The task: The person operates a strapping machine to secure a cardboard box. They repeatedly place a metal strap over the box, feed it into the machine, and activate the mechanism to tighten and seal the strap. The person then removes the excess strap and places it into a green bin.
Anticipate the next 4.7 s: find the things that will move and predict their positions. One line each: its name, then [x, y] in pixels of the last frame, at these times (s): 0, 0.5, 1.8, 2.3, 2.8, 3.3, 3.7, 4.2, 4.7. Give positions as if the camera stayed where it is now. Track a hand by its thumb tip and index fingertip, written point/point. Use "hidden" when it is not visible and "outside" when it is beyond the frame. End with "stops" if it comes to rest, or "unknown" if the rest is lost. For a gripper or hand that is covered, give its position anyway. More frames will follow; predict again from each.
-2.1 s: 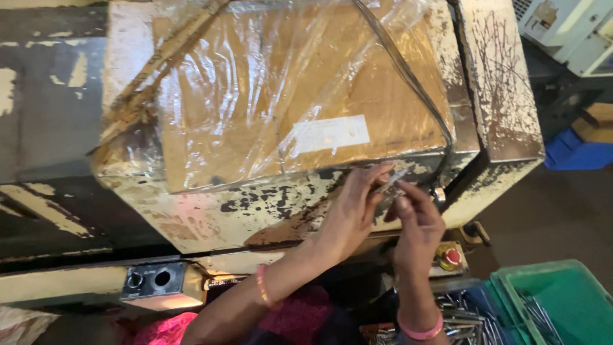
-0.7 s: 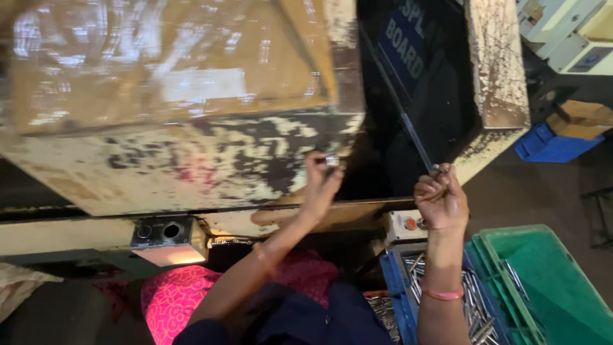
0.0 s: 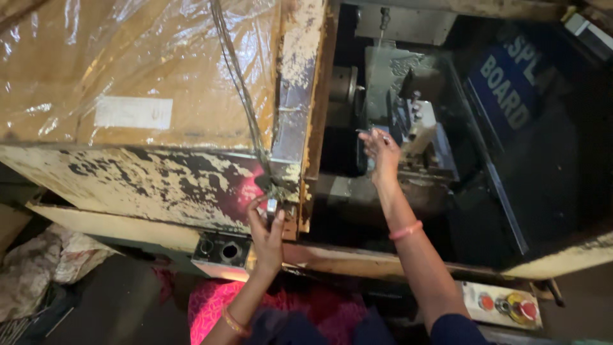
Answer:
slim steel pin: [374, 135] [366, 94] hidden hidden hidden hidden hidden hidden [353, 88]
slim steel pin: [360, 88] hidden hidden hidden hidden hidden hidden [353, 94] [378, 169]
left hand: [280, 212]/[266, 196] [277, 229]/[262, 213] [205, 232]/[206, 226] [211, 254]/[209, 255] [203, 256]/[200, 260] [202, 258]/[198, 259] [204, 254]/[200, 246] [243, 245]/[240, 235] [285, 232]/[258, 213]
right hand: [374, 127]/[371, 126] [357, 77]/[363, 78] [360, 80]/[358, 85] [360, 87]/[358, 96] [357, 90]/[359, 97] [353, 85]/[350, 94] [353, 86]/[348, 92] [346, 81]/[345, 98] [368, 169]/[353, 164]

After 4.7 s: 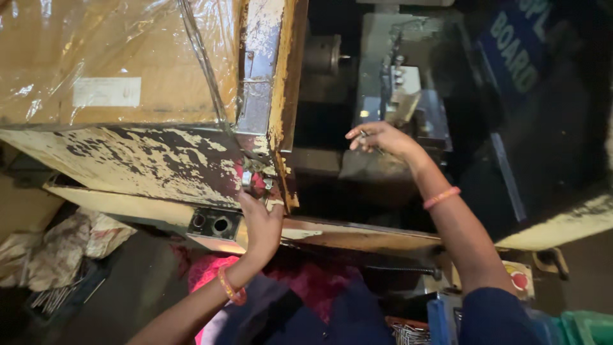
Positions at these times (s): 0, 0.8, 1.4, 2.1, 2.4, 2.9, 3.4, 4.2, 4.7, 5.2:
sliding machine door with plastic-covered cardboard: [84, 67] [326, 101] [373, 91] stops
slim steel pin: [368, 141] [557, 297] hidden hidden hidden hidden hidden hidden hidden hidden
slim steel pin: hidden hidden hidden hidden [408, 211] hidden hidden hidden [295, 93] [295, 93]
left hand: [277, 205]/[251, 187] [468, 282]/[448, 219] outside/[480, 329] [481, 343]/[469, 331] [409, 226]/[408, 232] [289, 96]/[287, 61] [291, 100]/[284, 65] [295, 100]/[284, 67] stops
right hand: [361, 142]/[346, 137] [558, 304]/[555, 297] [531, 321]/[525, 305] [493, 301]/[475, 285] [504, 278]/[504, 260] [463, 104]/[500, 54] [464, 101]/[498, 52] stops

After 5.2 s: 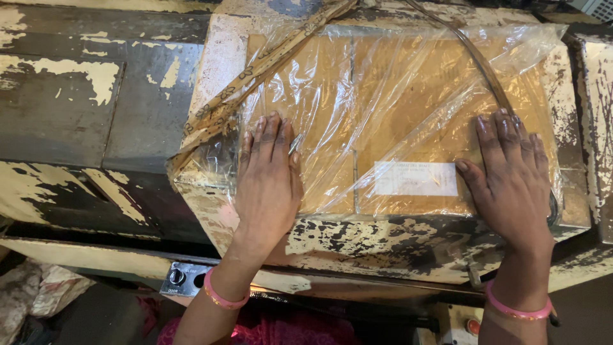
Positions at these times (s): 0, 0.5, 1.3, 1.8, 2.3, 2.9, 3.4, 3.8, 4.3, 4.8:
slim steel pin: [292, 148] [295, 146] [295, 146] [294, 144] [295, 145] [299, 151] [299, 151] [295, 145] [296, 144] [353, 176]
left hand: [294, 155]/[284, 122] [295, 155]/[285, 122] [294, 156]/[286, 123] [294, 157]/[284, 123] [295, 154]/[284, 121] [305, 155]/[283, 121] [306, 156]/[283, 122] [296, 154]/[283, 121] [296, 155]/[285, 121] [289, 172]/[288, 132]

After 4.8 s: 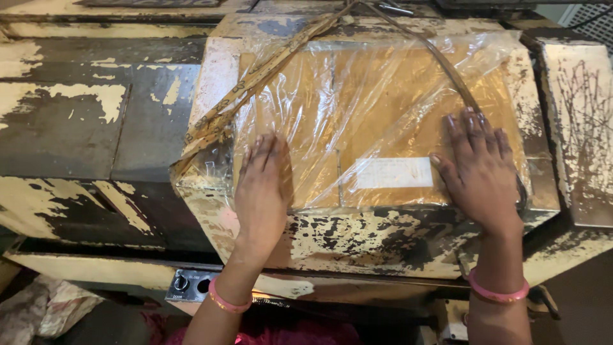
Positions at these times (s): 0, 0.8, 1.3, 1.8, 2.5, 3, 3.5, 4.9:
sliding machine door with plastic-covered cardboard: [356, 146] [356, 146] [356, 146] [354, 140] [150, 133] [79, 138] [73, 146] [68, 155]
slim steel pin: [339, 175] [431, 222] [511, 261] outside [441, 248] [353, 158] [343, 126] hidden
left hand: [281, 175]/[278, 137] [427, 235]/[436, 205] [463, 243]/[471, 236] [505, 262]/[501, 261] [322, 239]/[323, 242] [258, 247]/[257, 260] [256, 267]/[258, 273] [189, 281]/[179, 289]
right hand: [437, 156]/[453, 115] [423, 253]/[435, 229] [521, 262]/[534, 254] outside [454, 245]/[441, 244] [355, 154]/[353, 149] [334, 111]/[340, 109] [340, 114]/[338, 122]

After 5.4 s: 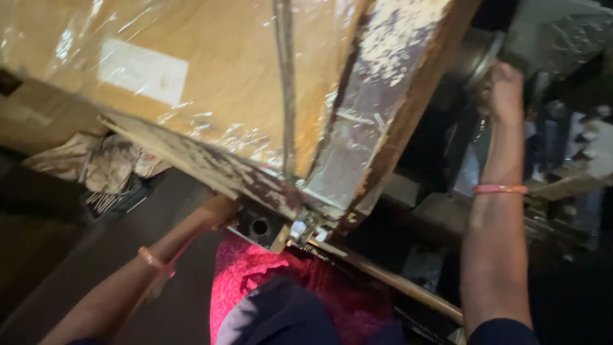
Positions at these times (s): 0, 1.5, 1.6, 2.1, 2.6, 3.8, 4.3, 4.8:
sliding machine door with plastic-covered cardboard: [117, 29] [124, 9] [127, 6] [227, 58] [513, 253] [595, 243] stops
slim steel pin: hidden [457, 148] [465, 155] [596, 340] outside hidden hidden hidden
slim steel pin: hidden hidden hidden hidden hidden outside outside [357, 262]
left hand: [245, 204]/[244, 209] [315, 227]/[296, 194] [318, 224]/[303, 194] [414, 313]/[384, 251] outside outside outside [376, 274]/[383, 270]
right hand: [495, 62]/[489, 73] [447, 115]/[438, 112] [455, 134]/[442, 122] [567, 296]/[571, 272] outside outside outside outside

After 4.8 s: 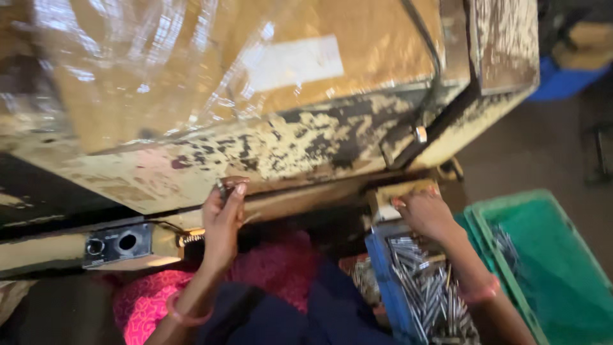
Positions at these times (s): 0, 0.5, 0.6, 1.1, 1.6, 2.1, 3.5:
slim steel pin: [222, 189] [125, 37] [141, 35] [156, 44] [149, 51] stops
left hand: [241, 187]/[246, 183] [132, 66]/[107, 14] [148, 51]/[120, 6] [149, 56]/[123, 3] [151, 62]/[123, 8] stops
right hand: [396, 205]/[399, 200] [355, 32]/outside [343, 17]/outside [348, 21]/outside stops

